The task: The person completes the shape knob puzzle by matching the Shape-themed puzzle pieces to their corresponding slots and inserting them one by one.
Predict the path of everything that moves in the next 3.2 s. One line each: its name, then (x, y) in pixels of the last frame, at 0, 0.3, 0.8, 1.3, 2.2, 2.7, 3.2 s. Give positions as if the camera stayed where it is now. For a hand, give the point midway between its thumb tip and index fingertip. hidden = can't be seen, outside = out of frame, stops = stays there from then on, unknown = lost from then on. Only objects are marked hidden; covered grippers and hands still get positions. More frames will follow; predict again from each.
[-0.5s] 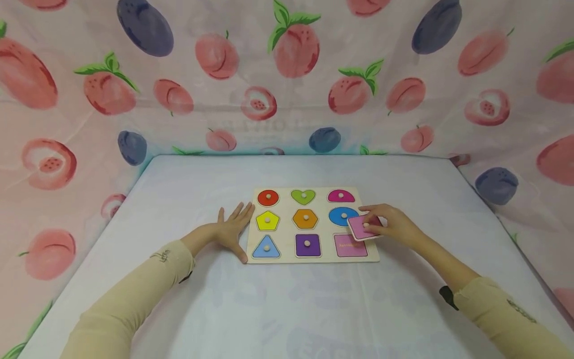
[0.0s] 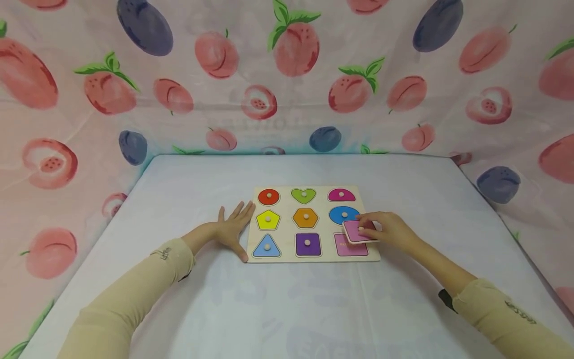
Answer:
pink rectangle knob puzzle piece: (361, 231) (358, 235) (353, 239) stops
right hand: (358, 231) (357, 235) (351, 240) stops

